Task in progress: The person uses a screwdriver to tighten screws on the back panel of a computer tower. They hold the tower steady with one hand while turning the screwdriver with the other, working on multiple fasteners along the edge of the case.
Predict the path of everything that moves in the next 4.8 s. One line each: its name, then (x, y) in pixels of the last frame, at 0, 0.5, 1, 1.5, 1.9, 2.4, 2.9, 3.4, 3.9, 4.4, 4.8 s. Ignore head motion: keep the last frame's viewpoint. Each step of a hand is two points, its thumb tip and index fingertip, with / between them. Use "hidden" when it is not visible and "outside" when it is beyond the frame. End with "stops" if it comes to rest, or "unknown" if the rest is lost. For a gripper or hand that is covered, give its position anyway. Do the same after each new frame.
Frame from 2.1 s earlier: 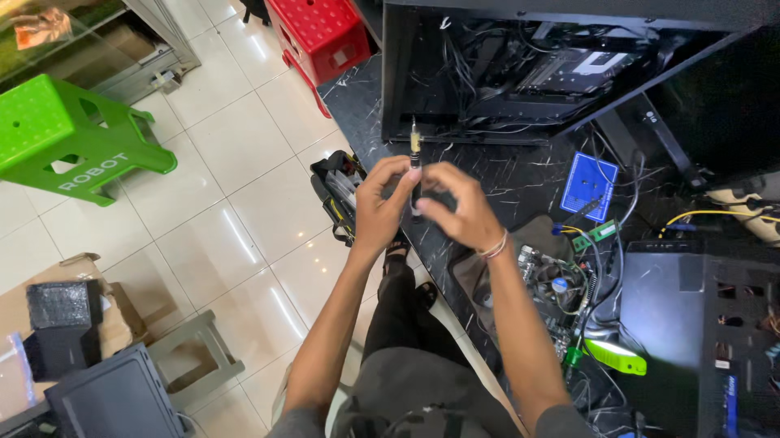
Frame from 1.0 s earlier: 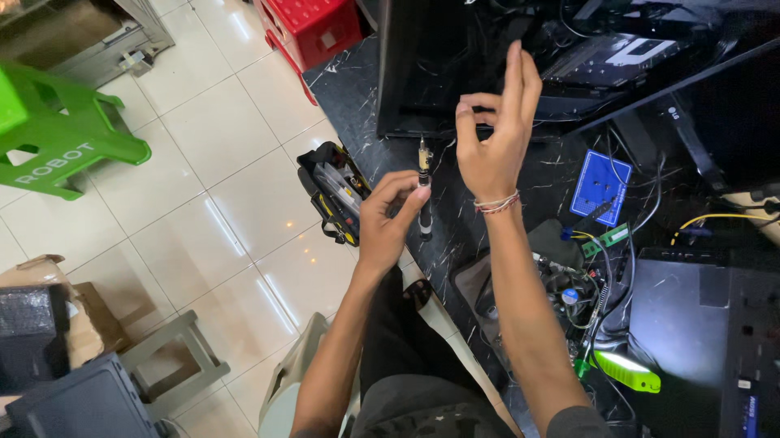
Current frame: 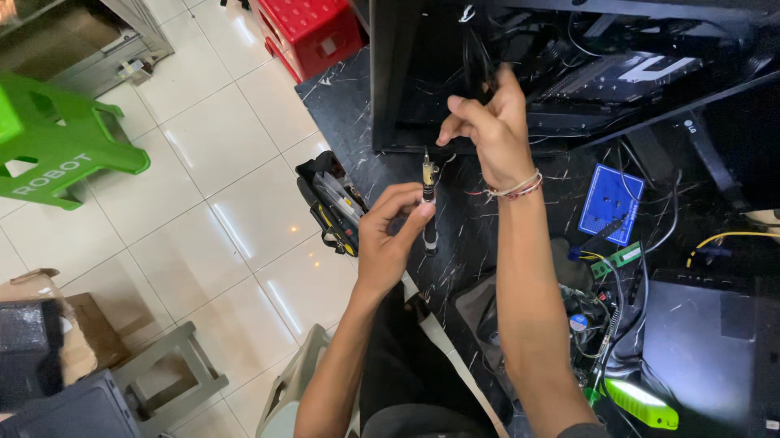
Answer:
grey and white precision screwdriver: (429, 202) (428, 201) (420, 196) (418, 213) (410, 210) (408, 233) (404, 227) (415, 235) (415, 226) (419, 221) (419, 218)
left hand: (428, 206)/(433, 201) (428, 207)/(431, 201) (419, 195)/(424, 187) (418, 212)/(427, 211) (410, 209)/(418, 208) (408, 229)/(416, 225) (407, 225)/(417, 221) (415, 233)/(427, 231) (415, 225)/(424, 221) (419, 219)/(429, 217) (420, 214)/(430, 213)
right hand: (450, 98)/(465, 69) (460, 87)/(471, 64) (463, 84)/(488, 44) (440, 98)/(485, 72) (458, 92)/(464, 93) (478, 108)/(477, 92) (466, 117)/(473, 108) (459, 131)/(459, 112) (453, 138)/(461, 124) (464, 124)/(466, 144) (468, 125)/(459, 120)

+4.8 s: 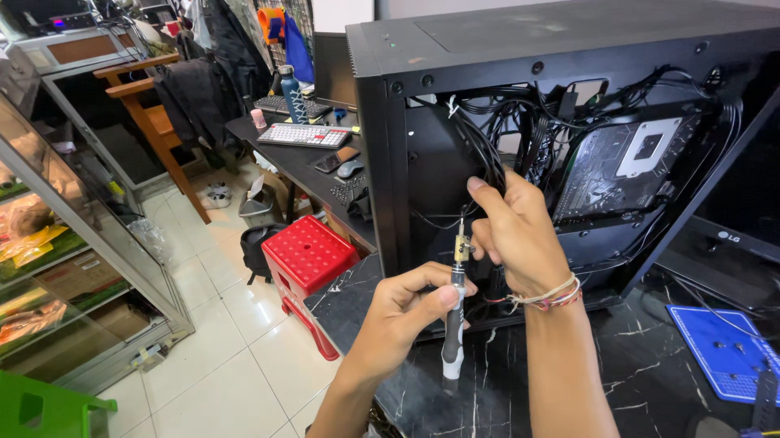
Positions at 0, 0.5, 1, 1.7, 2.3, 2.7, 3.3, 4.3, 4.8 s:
grey and white precision screwdriver: (456, 302) (449, 303) (431, 321) (437, 311) (442, 309) (444, 305) (442, 301) (437, 298) (433, 304)
left hand: (455, 290)/(468, 296) (446, 291)/(461, 296) (429, 312)/(444, 316) (429, 296)/(448, 298) (432, 297)/(457, 291) (432, 292)/(456, 287) (430, 288)/(454, 282) (430, 281)/(447, 284) (423, 264)/(446, 307)
right hand: (470, 180)/(461, 184) (465, 182)/(502, 155) (454, 184)/(451, 167) (457, 185)/(454, 172) stops

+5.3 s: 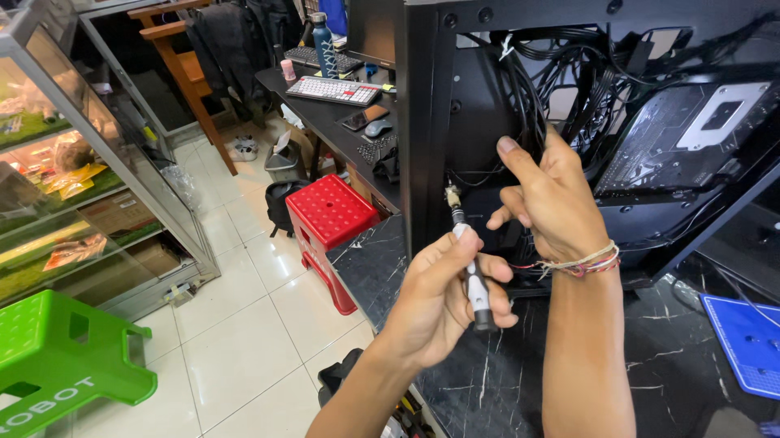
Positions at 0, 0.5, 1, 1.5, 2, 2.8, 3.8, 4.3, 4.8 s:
left hand: (472, 234)/(484, 248) (456, 227)/(477, 243) (475, 232)/(501, 231) (478, 209)/(512, 239) (481, 232)/(485, 236) (473, 220)/(490, 235) (478, 233)/(492, 247) (481, 241)/(494, 254) (481, 241)/(494, 258)
right hand: (500, 139)/(500, 128) (499, 140)/(500, 123) (500, 139)/(525, 154) (495, 140)/(508, 144) (497, 137)/(506, 141) (479, 154)/(519, 156) (477, 154)/(502, 155) (476, 153)/(493, 151) (477, 153)/(494, 157)

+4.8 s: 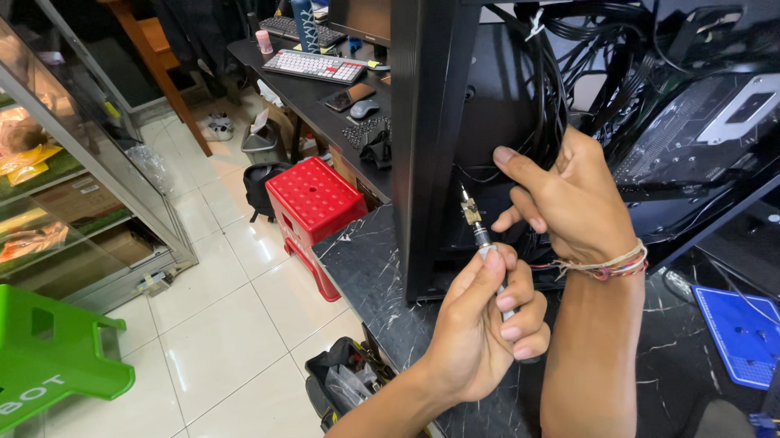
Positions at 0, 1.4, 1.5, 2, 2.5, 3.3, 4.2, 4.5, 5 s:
grey and white precision screwdriver: (495, 270) (489, 259) (488, 259) (487, 258) (492, 256) (498, 253) (491, 262) (485, 263) (482, 260)
left hand: (497, 251)/(512, 270) (493, 243)/(506, 263) (493, 242)/(507, 263) (488, 237)/(505, 256) (482, 248)/(503, 250) (490, 247)/(506, 253) (484, 242)/(501, 253) (465, 236)/(504, 247) (482, 228)/(498, 246)
right hand: (493, 149)/(512, 154) (496, 150)/(506, 137) (495, 151)/(506, 137) (495, 150)/(502, 135) (496, 149)/(512, 147) (493, 152)/(506, 142) (496, 151)/(510, 142) (495, 151)/(522, 153) (494, 152)/(501, 139)

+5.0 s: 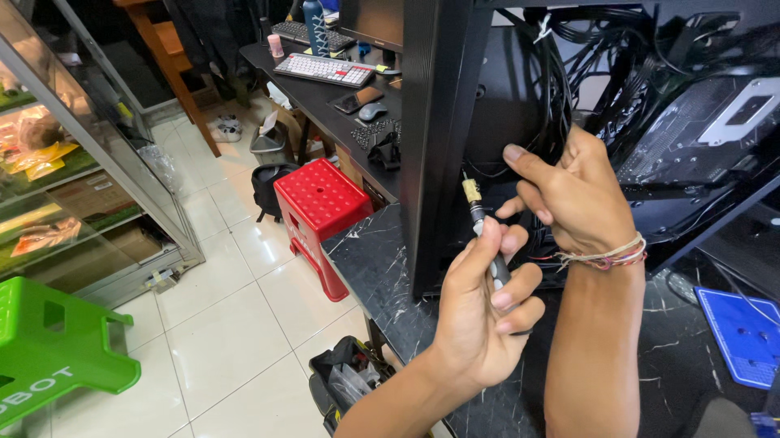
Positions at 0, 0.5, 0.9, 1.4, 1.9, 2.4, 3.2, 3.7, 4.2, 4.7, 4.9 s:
grey and white precision screwdriver: (490, 248) (492, 247) (489, 248) (485, 249) (490, 250) (492, 250) (495, 247) (497, 249) (502, 258) (498, 254) (498, 253)
left hand: (491, 218)/(505, 235) (485, 221)/(505, 230) (479, 227)/(493, 236) (473, 228)/(486, 245) (477, 224)/(501, 240) (477, 225)/(501, 239) (478, 229)/(500, 243) (493, 218)/(510, 222) (498, 229)/(517, 230) (496, 227)/(516, 229) (493, 226)/(510, 222)
right hand: (502, 148)/(509, 135) (504, 147)/(515, 143) (503, 148)/(514, 140) (502, 147)/(524, 145) (503, 149)/(525, 150) (502, 148)/(519, 145) (503, 148)/(521, 149) (503, 148)/(512, 140) (504, 146)/(508, 133) (503, 147)/(513, 136) (502, 146)/(509, 142)

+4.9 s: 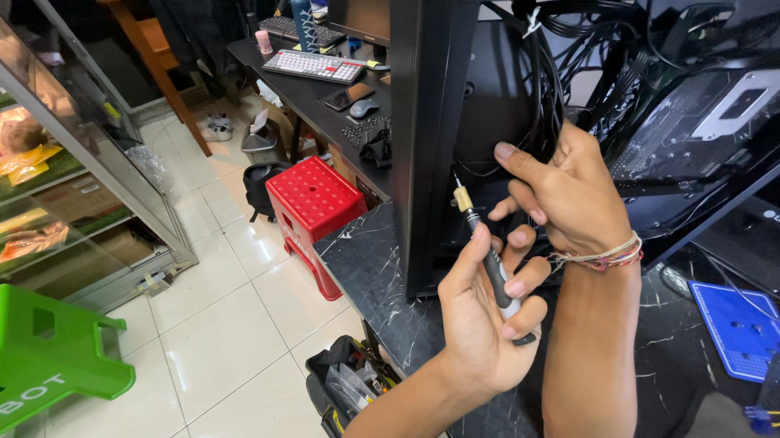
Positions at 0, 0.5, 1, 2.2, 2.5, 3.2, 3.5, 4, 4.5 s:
grey and white precision screwdriver: (489, 255) (488, 252) (485, 249) (488, 253) (485, 254) (530, 290) (529, 277) (521, 263) (522, 259)
left hand: (484, 227)/(501, 223) (482, 223)/(498, 223) (475, 215)/(496, 223) (478, 211)/(502, 233) (469, 230)/(490, 242) (523, 268)/(547, 295) (523, 260)/(545, 285) (515, 246)/(535, 273) (510, 236)/(539, 259)
right hand: (491, 144)/(499, 139) (493, 145)/(500, 136) (492, 146)/(505, 145) (519, 141)/(544, 149) (519, 139)/(546, 149) (543, 131)/(571, 158) (547, 139)/(573, 158) (551, 137)/(580, 157) (544, 142)/(573, 158)

